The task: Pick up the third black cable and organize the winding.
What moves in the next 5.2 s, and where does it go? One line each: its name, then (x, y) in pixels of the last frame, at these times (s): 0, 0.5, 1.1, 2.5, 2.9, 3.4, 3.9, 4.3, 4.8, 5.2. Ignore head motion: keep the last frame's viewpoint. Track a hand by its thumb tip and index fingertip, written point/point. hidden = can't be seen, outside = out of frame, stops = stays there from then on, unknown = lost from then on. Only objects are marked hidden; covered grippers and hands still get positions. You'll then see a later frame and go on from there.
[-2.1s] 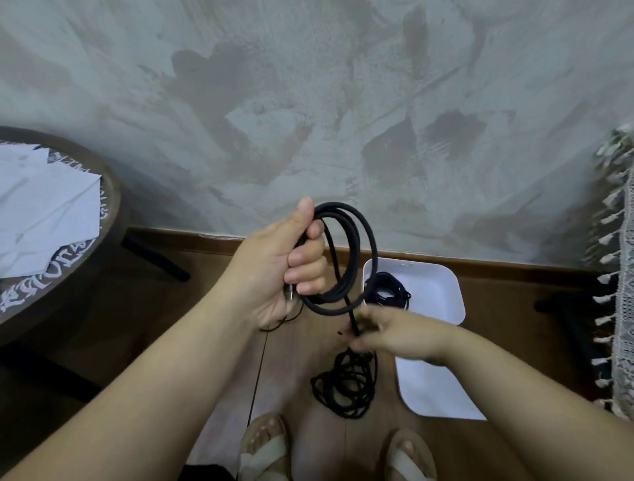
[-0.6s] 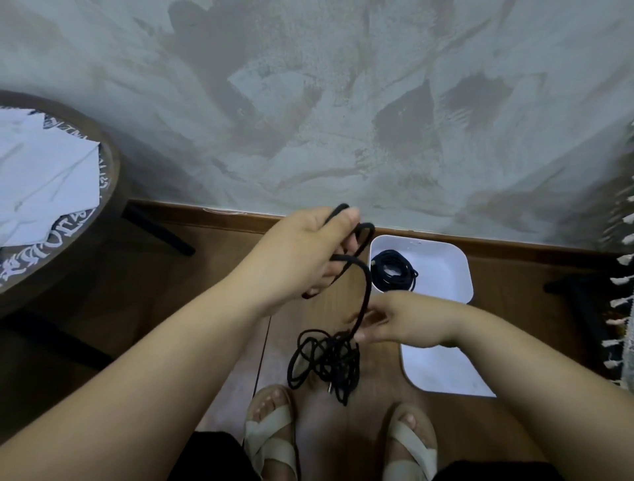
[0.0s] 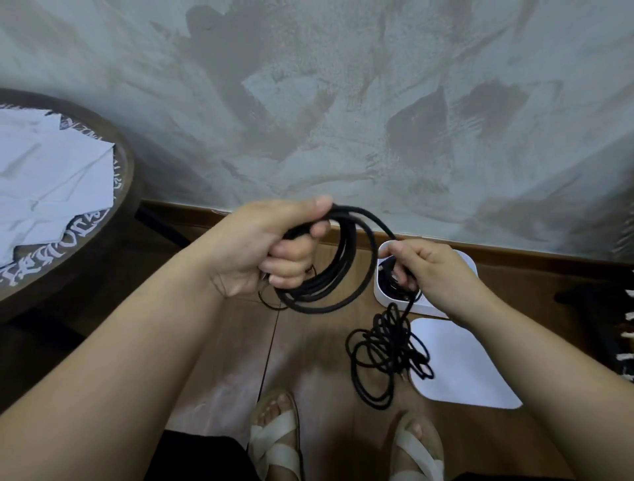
long thick black cable: (352, 283) (333, 246) (356, 346) (354, 295) (339, 337) (349, 309) (352, 307) (351, 313) (350, 330) (360, 278)
left hand: (328, 200)/(317, 235) (244, 156)/(267, 180) (376, 244)/(355, 258) (357, 245)/(337, 258) (369, 268)/(346, 277) (337, 264)/(313, 269) (344, 262)/(344, 295) (384, 267)/(367, 305) (357, 262)/(336, 297) (334, 264)/(340, 283)
right hand: (387, 239)/(375, 260) (375, 284)/(358, 283) (351, 309)/(365, 302) (404, 270)/(360, 223) (351, 315)/(372, 311) (365, 285)/(371, 290) (349, 287)/(345, 276) (356, 290)/(336, 283) (330, 322)/(357, 304) (421, 213)/(418, 238)

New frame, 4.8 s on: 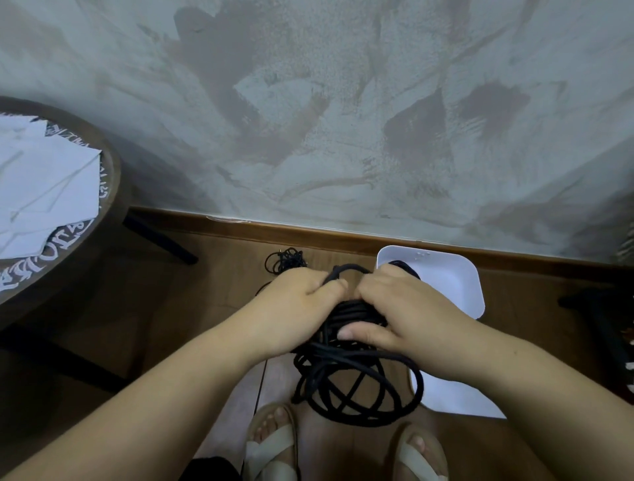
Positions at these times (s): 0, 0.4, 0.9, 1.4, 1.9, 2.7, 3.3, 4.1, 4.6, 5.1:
long thick black cable: (347, 349) (357, 292) (380, 325) (346, 358) (336, 284) (344, 355) (337, 336) (372, 312) (360, 356) (386, 305)
left hand: (354, 275)/(331, 312) (330, 276)/(337, 296) (365, 236)/(360, 203) (393, 273)/(374, 315) (290, 189)/(281, 227) (364, 256)/(346, 278) (342, 241)/(327, 272) (352, 240)/(337, 291) (374, 280)/(358, 291) (353, 237)/(348, 265)
right hand: (324, 342)/(354, 321) (421, 222)/(418, 249) (354, 267)/(369, 285) (359, 259)/(362, 271) (364, 309)/(357, 316) (335, 321)/(352, 310) (375, 306)/(372, 296) (376, 266)/(361, 239) (356, 308)/(358, 293) (400, 236)/(398, 236)

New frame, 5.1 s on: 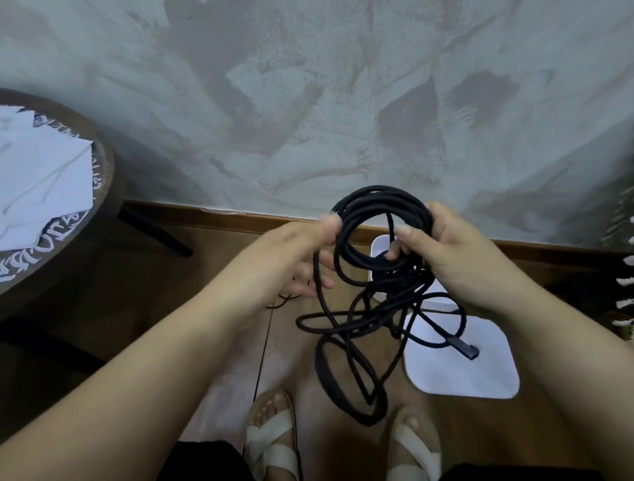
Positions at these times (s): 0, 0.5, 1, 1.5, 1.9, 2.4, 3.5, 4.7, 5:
long thick black cable: (381, 288) (389, 272) (366, 326) (334, 290) (341, 283) (346, 286) (352, 316) (367, 271) (363, 297)
left hand: (349, 222)/(344, 250) (301, 228)/(302, 186) (375, 296)/(363, 295) (325, 215)/(301, 235) (286, 196)/(266, 218) (320, 234)/(308, 252) (395, 252)/(373, 310) (331, 270)/(335, 290) (310, 193)/(311, 190)
right hand: (394, 221)/(392, 221) (398, 210)/(403, 223) (344, 286)/(347, 269) (353, 302)/(358, 284) (389, 252)/(388, 256) (382, 254)/(390, 241) (353, 307)/(343, 248) (412, 211)/(399, 191) (370, 236)/(350, 220)

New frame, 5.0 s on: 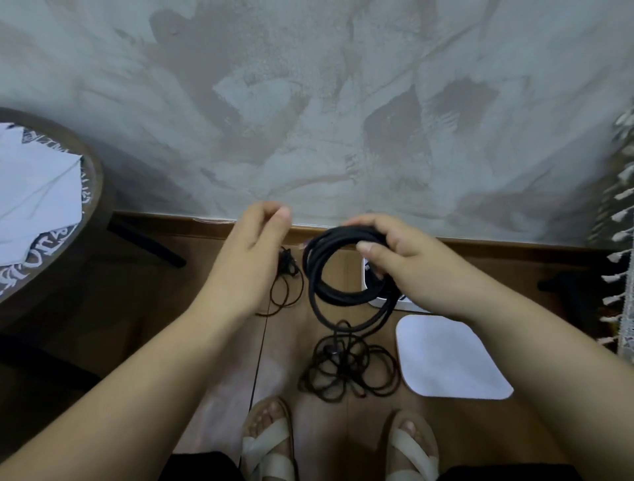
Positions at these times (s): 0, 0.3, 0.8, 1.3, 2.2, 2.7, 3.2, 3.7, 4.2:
long thick black cable: (349, 303) (353, 320) (356, 322) (369, 330) (382, 353) (315, 273) (353, 323) (349, 301) (321, 275)
left hand: (293, 202)/(295, 199) (349, 245)/(347, 249) (343, 213)/(347, 243) (342, 197)/(360, 258) (379, 237)/(386, 288) (267, 183)/(279, 201) (346, 270)/(336, 288) (362, 265)/(331, 280) (281, 183)/(278, 211)
right hand: (353, 242)/(334, 227) (343, 235)/(327, 228) (364, 208)/(342, 229) (398, 232)/(400, 275) (410, 214)/(402, 287) (348, 341)/(348, 345) (335, 299)/(335, 299) (372, 248)/(367, 253) (339, 311)/(333, 327)

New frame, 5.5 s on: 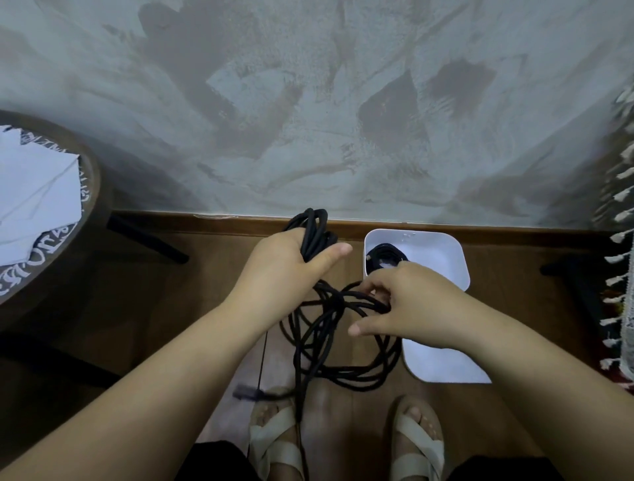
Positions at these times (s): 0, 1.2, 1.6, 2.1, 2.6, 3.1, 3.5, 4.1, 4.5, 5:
long thick black cable: (327, 303) (340, 268) (331, 266) (336, 278) (338, 275) (347, 265) (341, 273) (347, 267) (348, 280) (348, 292)
left hand: (348, 240)/(330, 253) (332, 252)/(327, 249) (326, 241)/(301, 258) (332, 272)/(327, 276) (328, 269)/(320, 275) (305, 255)/(290, 254) (323, 267)/(310, 271) (299, 248)/(283, 250) (332, 287)/(323, 295) (337, 283)/(328, 308)
right hand: (342, 325)/(350, 297) (374, 255)/(376, 257) (360, 260)/(352, 273) (356, 253)/(349, 259) (354, 265)/(343, 259) (384, 242)/(387, 247) (368, 253)/(364, 237) (367, 249)/(370, 248) (364, 251)/(355, 252) (364, 263)/(329, 261)

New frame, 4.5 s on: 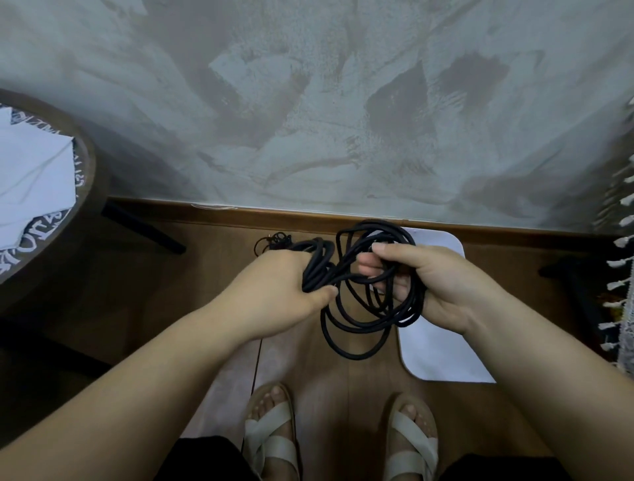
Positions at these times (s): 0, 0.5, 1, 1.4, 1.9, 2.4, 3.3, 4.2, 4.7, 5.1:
long thick black cable: (355, 278) (354, 290) (354, 305) (357, 326) (358, 323) (353, 295) (379, 281) (348, 321) (357, 289) (316, 259)
left hand: (338, 284)/(328, 293) (343, 281)/(333, 305) (360, 259)/(355, 317) (359, 306)/(336, 348) (359, 304)/(335, 321) (340, 253)/(334, 264) (325, 292)/(335, 268) (359, 224)/(362, 273) (337, 200)/(329, 223) (280, 176)/(280, 199)
right hand: (371, 248)/(362, 249) (372, 261)/(336, 258) (355, 300)/(332, 291) (352, 333)/(324, 292) (355, 318)/(345, 296) (348, 285)/(354, 279) (410, 215)/(419, 227) (364, 225)/(360, 256) (377, 219)/(333, 259) (355, 297)/(349, 310)

